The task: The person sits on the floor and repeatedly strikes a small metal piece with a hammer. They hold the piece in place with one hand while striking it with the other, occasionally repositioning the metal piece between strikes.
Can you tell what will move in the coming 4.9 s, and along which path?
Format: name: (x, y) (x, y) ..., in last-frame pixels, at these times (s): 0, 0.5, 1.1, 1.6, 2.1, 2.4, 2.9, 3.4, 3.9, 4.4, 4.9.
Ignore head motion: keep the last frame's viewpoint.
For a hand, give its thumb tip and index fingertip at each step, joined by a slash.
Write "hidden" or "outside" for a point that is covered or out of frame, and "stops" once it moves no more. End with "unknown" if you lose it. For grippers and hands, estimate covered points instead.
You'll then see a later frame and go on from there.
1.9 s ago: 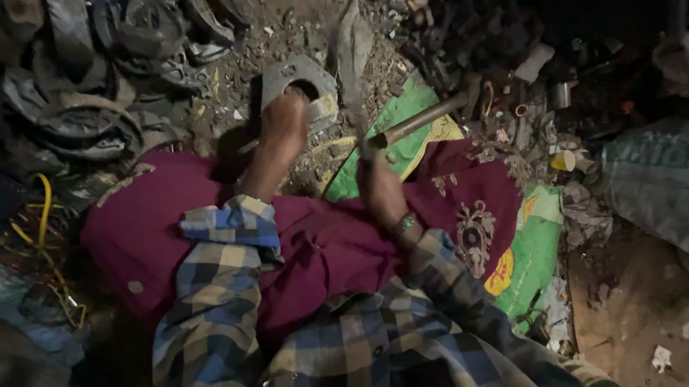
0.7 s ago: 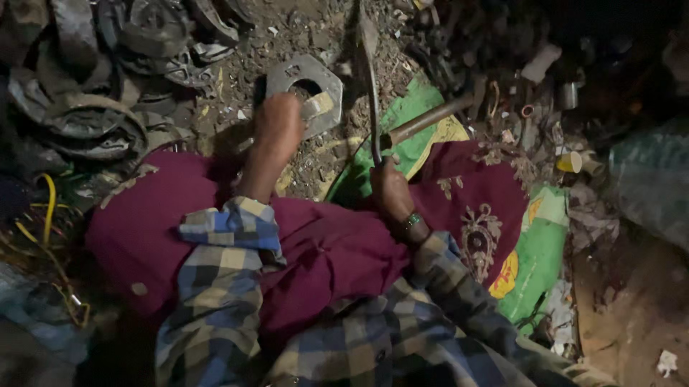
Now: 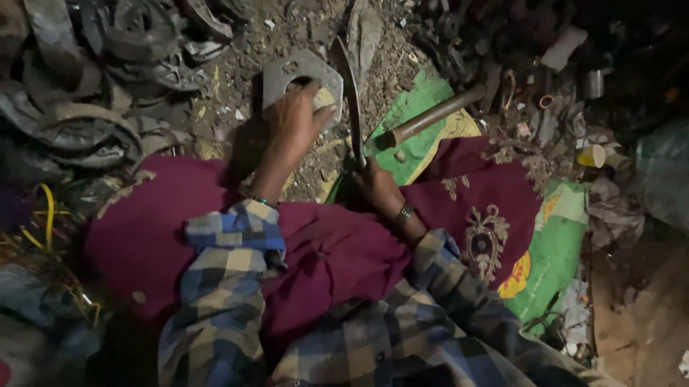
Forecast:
long curved metal blade: (352, 99) (343, 106) (337, 108) (334, 107) (343, 99) (357, 77) (439, 50) (516, 59) (527, 53) (538, 52) (524, 45)
curved metal brake shoe: (307, 103) (266, 64) (292, 74) (299, 78) (302, 74) (306, 76) (313, 81) stops
left hand: (335, 109)/(318, 80) (278, 65)/(249, 35) (283, 73)/(272, 66) (295, 74)/(300, 68) (301, 73)/(306, 67) (308, 73)/(312, 74) (313, 77)/(319, 76) (315, 77)/(319, 78) stops
right hand: (350, 172)/(361, 156) (342, 182)/(356, 168) (336, 184)/(350, 174) (335, 176)/(343, 168) (344, 170)/(351, 159) (359, 169)/(371, 151) (378, 167)/(392, 149) (409, 166)/(401, 154) (392, 164)/(398, 158) (385, 162)/(400, 146) (398, 156)/(403, 152)

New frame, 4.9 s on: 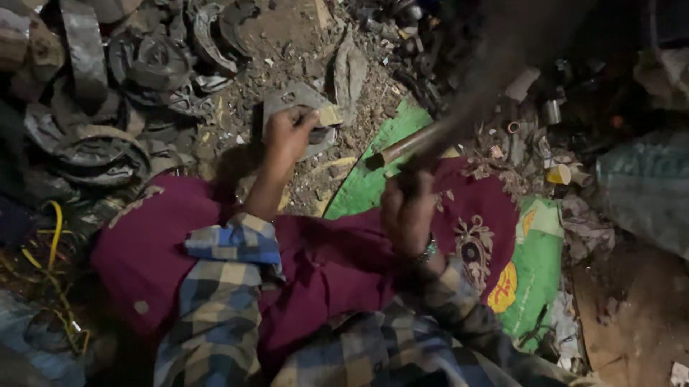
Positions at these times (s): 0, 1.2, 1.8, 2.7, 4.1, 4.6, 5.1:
long curved metal blade: (495, 81) (448, 112) (400, 107) (349, 124) (510, 159) (518, 189) (503, 122)
right hand: (392, 181)/(397, 177) (388, 181)/(388, 178) (374, 193)/(382, 174) (360, 194)/(369, 181) (392, 180)/(392, 177) (389, 184)/(391, 181) (383, 184)/(386, 178)

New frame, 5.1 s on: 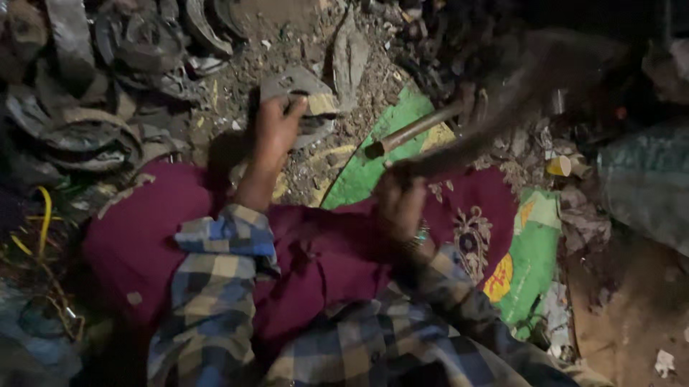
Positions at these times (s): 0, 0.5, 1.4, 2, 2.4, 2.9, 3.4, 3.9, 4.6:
long curved metal blade: (506, 113) (538, 185) (439, 78) (572, 160) (399, 75) (339, 101) (335, 104) (355, 99) (413, 76)
left hand: (308, 99)/(309, 102) (308, 98)/(311, 101) (307, 99)/(309, 100) (307, 98)/(311, 102) (306, 96)/(309, 102) (298, 94)/(301, 96) (308, 93)/(298, 89) (308, 98)/(301, 95) (306, 100)/(304, 98)
right hand: (382, 173)/(385, 167) (386, 176)/(393, 168) (382, 175)/(384, 168) (398, 175)/(393, 167) (375, 171)/(381, 162) (350, 178)/(359, 169) (354, 182)/(363, 172) (365, 170)/(370, 163) (380, 168)/(381, 160)

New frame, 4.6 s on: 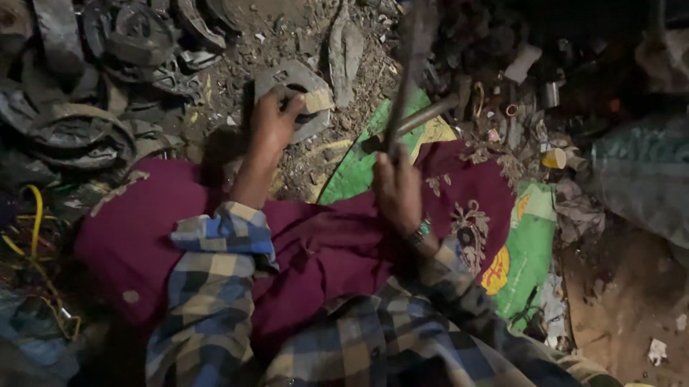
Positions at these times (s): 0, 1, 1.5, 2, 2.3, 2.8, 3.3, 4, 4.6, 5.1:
long curved metal blade: (409, 70) (385, 67) (332, 103) (351, 103) (517, 112) (481, 68) (324, 96) (322, 99) (351, 89) (358, 89)
curved metal brake shoe: (304, 102) (293, 103) (296, 97) (299, 95) (301, 94) (299, 93) (283, 102) (288, 126) (295, 117) (295, 115)
left hand: (301, 96)/(299, 94) (295, 95)/(276, 83) (292, 91)/(293, 89) (292, 87)/(294, 90) (292, 89)/(294, 94) (288, 88)/(291, 92) (278, 89)/(275, 88) (295, 126)/(293, 103) (298, 124)/(295, 107) (297, 125)/(293, 112)
right hand: (377, 163)/(378, 156) (372, 162)/(374, 159) (347, 177)/(359, 171) (358, 174)/(367, 170) (381, 167)/(379, 164) (389, 160)/(372, 167) (340, 171)/(347, 164) (338, 170)/(345, 160) (356, 171)/(363, 167) (359, 169)/(367, 164)

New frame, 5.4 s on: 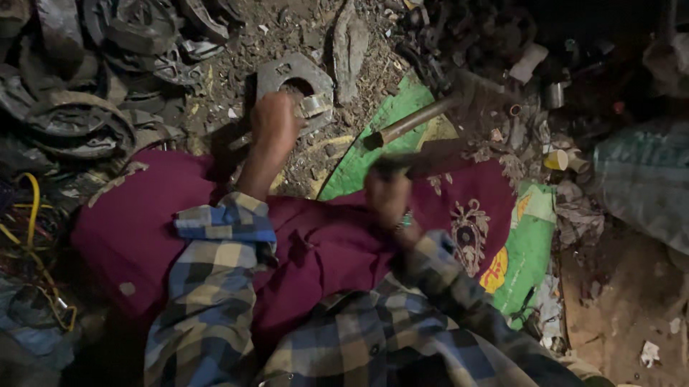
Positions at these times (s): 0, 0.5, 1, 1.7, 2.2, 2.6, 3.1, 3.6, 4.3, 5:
long curved metal blade: (468, 134) (490, 139) (520, 173) (365, 90) (361, 89) (373, 102) (422, 114) (451, 147) (364, 91) (415, 86)
left hand: (303, 121)/(301, 97) (304, 120)/(297, 108) (304, 121)/(301, 102) (303, 118)/(292, 108) (303, 115)/(297, 108) (306, 119)/(299, 103) (305, 120)/(300, 105) (290, 109)/(299, 102) (290, 116)/(295, 109) (292, 110)/(296, 110)
right hand: (373, 166)/(378, 154) (376, 165)/(379, 153) (381, 164)/(380, 155) (363, 167)/(372, 163) (368, 166)/(374, 163) (358, 169)/(365, 160) (365, 166)/(368, 157) (372, 159)/(370, 158) (357, 161)/(361, 162) (360, 161)/(362, 158)

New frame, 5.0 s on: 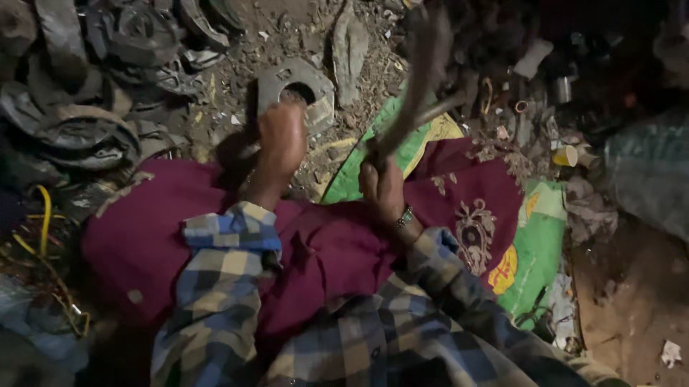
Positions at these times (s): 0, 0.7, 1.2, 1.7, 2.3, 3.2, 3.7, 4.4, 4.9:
long curved metal blade: (418, 86) (341, 102) (339, 103) (371, 82) (357, 89) (373, 82) (328, 95) (379, 79) (336, 92)
curved metal brake shoe: (306, 114) (308, 117) (305, 114) (308, 106) (313, 107) stops
left hand: (295, 114)/(299, 113) (314, 134)/(303, 115) (291, 127)/(299, 125) (316, 123)/(311, 121) (313, 127)/(311, 129) stops
right hand: (364, 163)/(366, 160) (343, 160)/(349, 157) (337, 162)/(346, 161) (350, 161)/(356, 153) (347, 165)/(358, 150) (352, 162)/(359, 152) (346, 165)/(356, 152) (350, 156)/(357, 148) (347, 159)/(357, 140)

